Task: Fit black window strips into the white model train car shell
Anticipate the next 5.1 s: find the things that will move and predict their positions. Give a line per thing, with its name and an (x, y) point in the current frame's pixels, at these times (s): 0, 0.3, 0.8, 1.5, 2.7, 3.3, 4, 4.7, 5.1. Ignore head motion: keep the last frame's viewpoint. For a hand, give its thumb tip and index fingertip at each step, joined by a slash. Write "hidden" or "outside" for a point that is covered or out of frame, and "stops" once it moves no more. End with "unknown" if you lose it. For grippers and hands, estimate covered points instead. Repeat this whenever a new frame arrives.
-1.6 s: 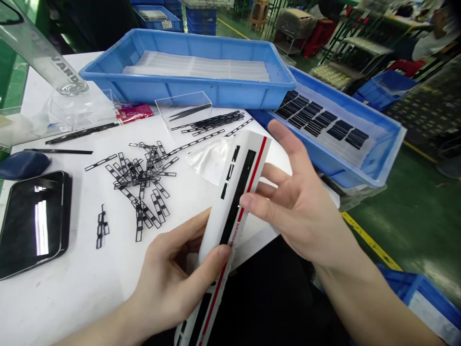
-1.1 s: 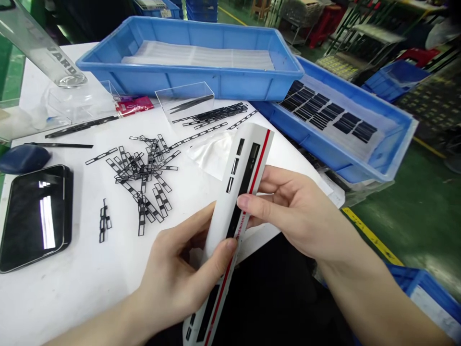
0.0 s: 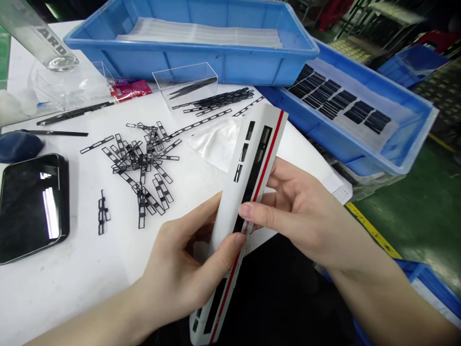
white model train car shell: (236, 223) (233, 222) (236, 215) (236, 209) (235, 212) (229, 249) (235, 264) (233, 290) hidden
left hand: (242, 238)/(249, 197) (245, 232)/(247, 190) (246, 251)/(250, 193) (246, 240)/(245, 187) (238, 240)/(248, 187) (243, 234)/(254, 208) (249, 234)/(251, 233) (242, 230)/(257, 195) (205, 190)/(223, 216)
right hand: (237, 221)/(239, 184) (235, 210)/(236, 176) (233, 229)/(235, 195) (232, 226)/(232, 205) (225, 245)/(226, 225) (233, 234)/(230, 235) (231, 205)/(236, 210) (226, 217)/(225, 230) unknown

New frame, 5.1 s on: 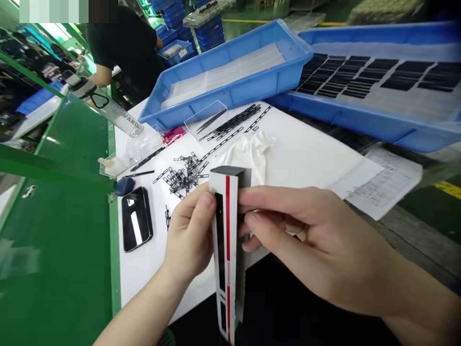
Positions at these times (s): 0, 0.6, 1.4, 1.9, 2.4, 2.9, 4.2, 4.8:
white model train car shell: (228, 259) (233, 260) (235, 259) (230, 243) (238, 278) (245, 222) (238, 198) (238, 204)
left hand: (213, 191)/(232, 207) (159, 168)/(203, 170) (236, 249)/(199, 193) (194, 269)/(194, 202) (194, 227)/(302, 290) (237, 259)/(248, 219) (219, 261)/(236, 200) (228, 231)/(240, 207)
right hand: (246, 219)/(210, 213) (248, 287)/(224, 261) (276, 291)/(268, 299) (283, 275)/(265, 276) (330, 249)/(293, 246) (282, 181)/(262, 191) (229, 219)/(232, 224) (229, 220)/(227, 224)

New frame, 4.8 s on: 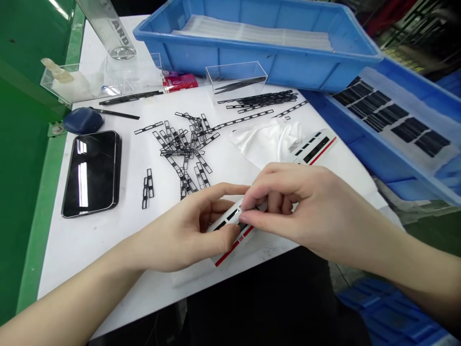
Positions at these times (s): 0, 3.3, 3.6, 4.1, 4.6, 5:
white model train car shell: (268, 197) hidden (271, 174) (275, 171) (280, 170) (283, 169)
short black window strip: hidden (360, 126) (290, 170) (281, 179) (259, 198) (252, 202)
right hand: (247, 214)/(248, 220) (347, 150)/(371, 70) (289, 175)/(284, 135) (285, 173)/(289, 157) (274, 186)/(276, 179) (268, 194)/(269, 185)

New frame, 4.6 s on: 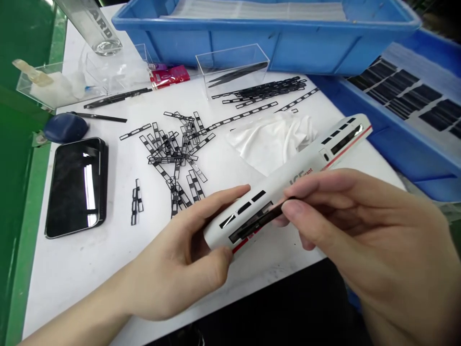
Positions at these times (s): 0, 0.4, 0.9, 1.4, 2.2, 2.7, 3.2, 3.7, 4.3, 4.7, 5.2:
white model train car shell: (288, 183) (291, 181) (292, 184) (291, 183) (309, 161) (334, 152) (317, 146) (321, 137) (351, 132) (329, 131) (312, 134)
short black window strip: (261, 222) (253, 225) (251, 230) (249, 229) (250, 219) (259, 231) (253, 224) (255, 222) (262, 227) (264, 210) (261, 206)
left hand: (234, 243)/(252, 193) (242, 255)/(254, 195) (239, 251)/(256, 196) (248, 250)/(257, 198) (242, 243)/(248, 188) (240, 253)/(246, 190) (252, 249)/(254, 187) (246, 243)/(252, 188) (255, 251)/(262, 192) (257, 265)/(263, 188) (254, 263)/(253, 185)
right hand: (281, 206)/(283, 198) (273, 213)/(273, 204) (272, 217)/(272, 212) (267, 215)/(272, 214) (274, 218)/(283, 209) (272, 213)/(275, 193) (257, 218)/(268, 185) (250, 219)/(267, 180) (282, 198)/(290, 163) (240, 253)/(252, 205) (240, 229)/(242, 198)

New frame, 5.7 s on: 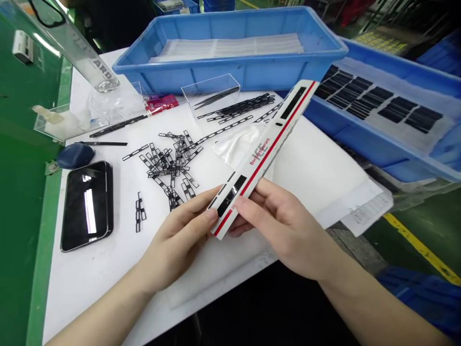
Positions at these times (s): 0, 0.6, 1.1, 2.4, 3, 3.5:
white model train car shell: (264, 154) (260, 161) (249, 161) (274, 127) (284, 127) (286, 122)
short black window strip: (231, 196) (246, 202) (247, 202) (241, 202) (249, 208) (239, 208)
left hand: (216, 210)/(233, 186) (242, 251)/(245, 195) (244, 258)/(236, 193) (245, 248)/(243, 193) (247, 246)/(244, 191) (237, 238)/(238, 188)
right hand: (231, 200)/(221, 200) (233, 239)/(233, 206) (236, 235)/(234, 209) (222, 231)/(228, 200) (226, 237)/(230, 206) (227, 225)/(228, 194)

